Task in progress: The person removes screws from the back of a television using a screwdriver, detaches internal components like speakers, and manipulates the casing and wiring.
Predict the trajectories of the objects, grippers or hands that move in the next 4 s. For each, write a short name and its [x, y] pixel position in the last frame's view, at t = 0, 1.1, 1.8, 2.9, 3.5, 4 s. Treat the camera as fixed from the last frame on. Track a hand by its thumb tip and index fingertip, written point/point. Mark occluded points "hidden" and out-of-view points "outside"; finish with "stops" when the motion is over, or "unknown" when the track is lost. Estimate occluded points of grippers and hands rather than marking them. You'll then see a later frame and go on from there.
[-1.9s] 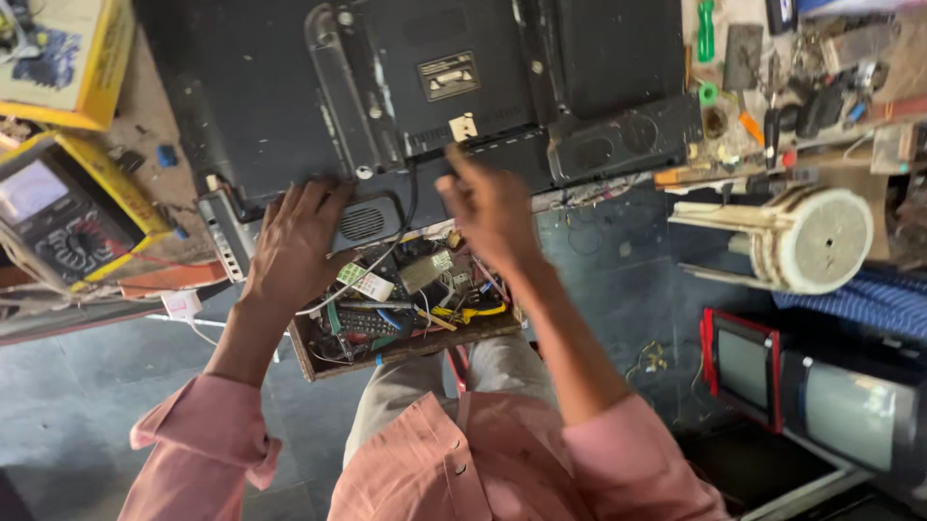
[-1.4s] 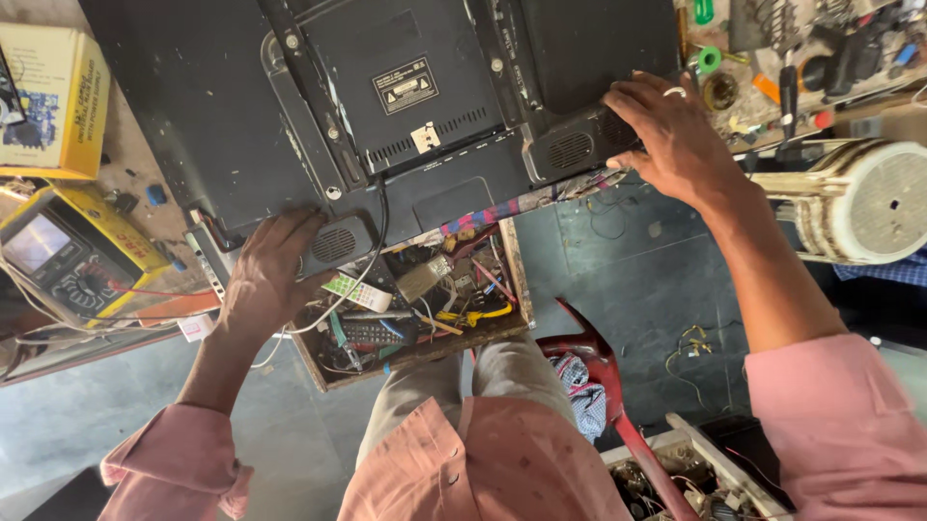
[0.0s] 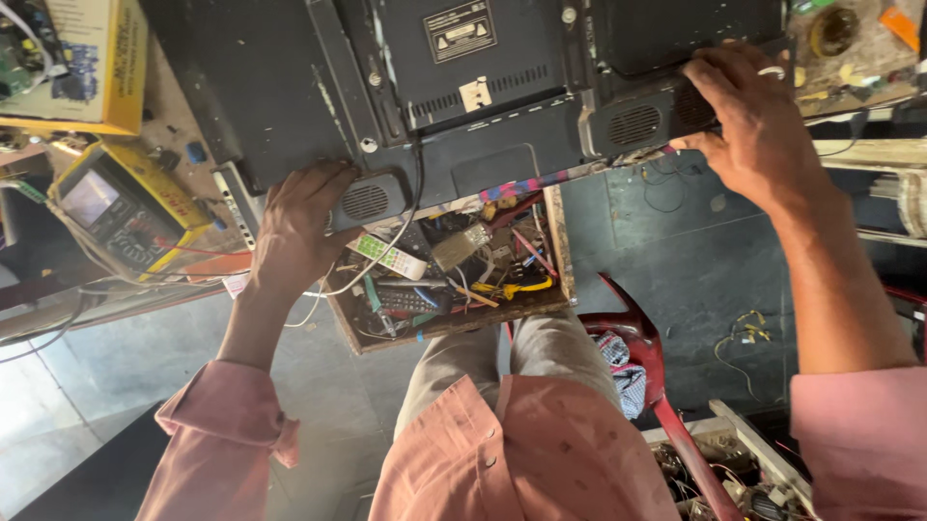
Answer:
right hand: [674, 147]/[688, 71] [698, 145]/[714, 65] [407, 179]/[421, 138] [441, 177]/[438, 127] [429, 167]/[431, 145] [421, 165]/[423, 171]

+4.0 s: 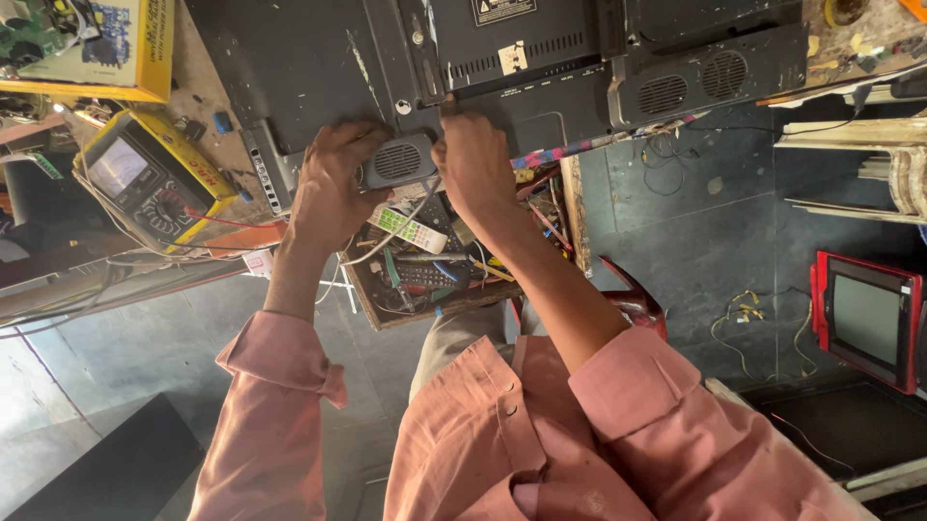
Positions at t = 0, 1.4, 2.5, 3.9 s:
left hand: [392, 198]/[392, 132] [395, 215]/[391, 148] [405, 218]/[395, 151] [415, 215]/[397, 148]
right hand: [443, 135]/[445, 142] [584, 152]/[601, 135] [601, 143]/[618, 122] [597, 135]/[604, 121]

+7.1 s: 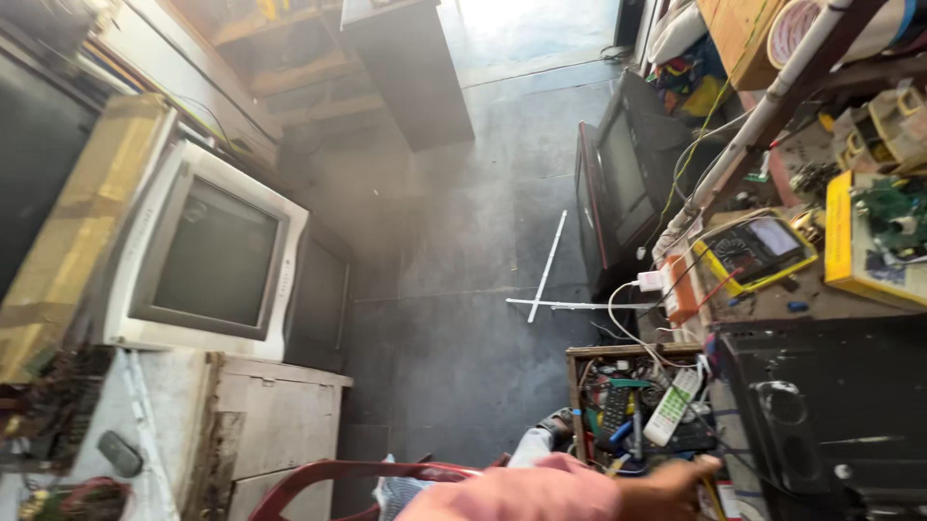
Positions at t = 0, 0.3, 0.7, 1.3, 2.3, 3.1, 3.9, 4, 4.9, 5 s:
left hand: [729, 450]/[739, 479] [807, 485]/[802, 503] [824, 509]/[814, 520] outside outside outside outside outside outside outside

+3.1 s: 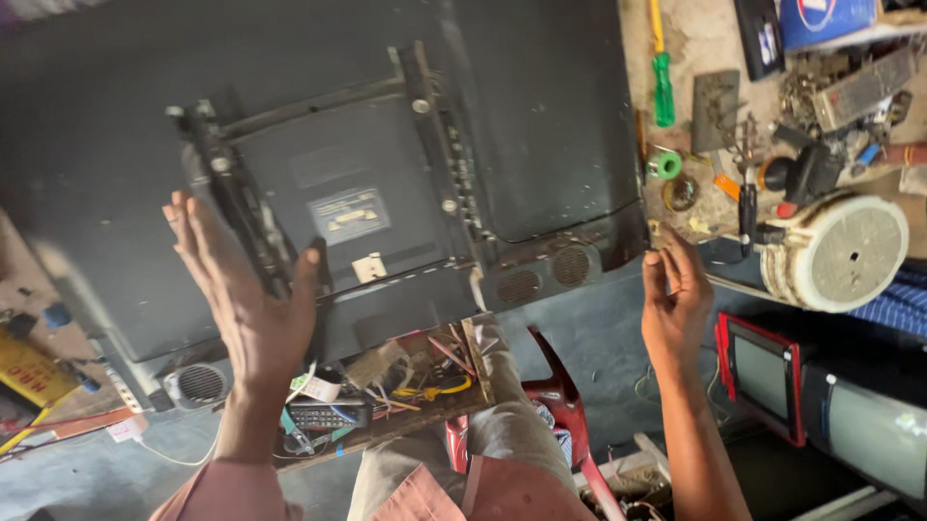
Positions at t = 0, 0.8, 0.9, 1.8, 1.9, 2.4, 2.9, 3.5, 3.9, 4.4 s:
left hand: [316, 256]/[203, 206] [530, 271]/[555, 217] [534, 268]/[558, 213] [570, 242]/[601, 170] [577, 239]/[612, 164] [598, 235]/[614, 162] [151, 357]/[52, 344] [117, 312]/[62, 292] [119, 322]/[92, 296] [117, 251]/[26, 224]
right hand: [644, 252]/[657, 223] [659, 245]/[664, 217] [663, 248]/[667, 223] [585, 350]/[575, 341] [583, 352]/[573, 344] [526, 311]/[515, 296] [439, 261]/[436, 268] [195, 379]/[150, 325] [179, 353]/[153, 317] [405, 210]/[448, 144]

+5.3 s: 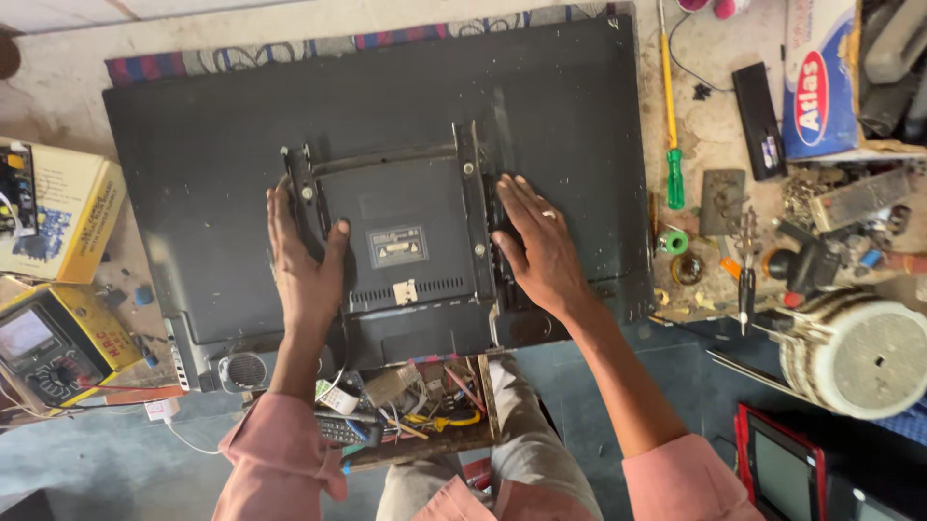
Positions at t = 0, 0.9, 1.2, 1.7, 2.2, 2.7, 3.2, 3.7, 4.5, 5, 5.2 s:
long yellow screwdriver with green handle: [671, 119] [671, 119] [671, 119] [728, 73] [918, 162] outside outside outside outside outside outside
left hand: [346, 225]/[273, 186] [336, 239]/[245, 184] [331, 242]/[234, 196] [543, 228]/[535, 193] [795, 132]/[805, 93] [735, 102]/[758, 58] [692, 98]/[713, 62] [696, 68]/[718, 49] [692, 111]/[705, 101] [697, 94]/[709, 79] [694, 85]/[708, 63]
right hand: [497, 231]/[506, 178] [471, 211]/[455, 146] [574, 168]/[578, 142] [715, 101]/[712, 79] [921, 245]/[907, 211] outside outside/[915, 123] outside/[925, 110] [921, 108]/[905, 110] outside/[904, 101] outside/[912, 95]

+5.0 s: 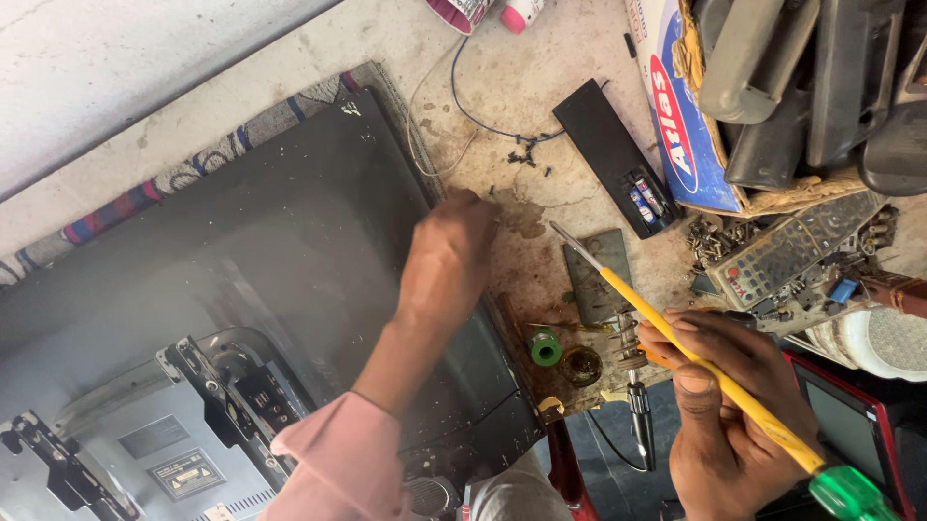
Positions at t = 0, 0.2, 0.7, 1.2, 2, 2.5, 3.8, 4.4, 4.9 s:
long yellow screwdriver with green handle: [739, 397] [742, 396] [744, 402] [751, 393] [754, 387] [739, 387] outside outside outside
small black screw: hidden hidden hidden hidden hidden [530, 165] [379, 431] [338, 460] [326, 418]
left hand: [484, 230]/[496, 207] [468, 232]/[481, 197] [494, 202]/[498, 194] [494, 174]/[510, 168] [509, 168]/[522, 153] [527, 168]/[530, 153] [364, 430]/[384, 433] [324, 458]/[339, 458] [317, 426]/[335, 419]
right hand: [692, 362]/[685, 331] [696, 366]/[690, 332] [691, 363]/[690, 331] [696, 361]/[696, 327] [702, 360]/[696, 335] [693, 363]/[687, 337] outside outside outside

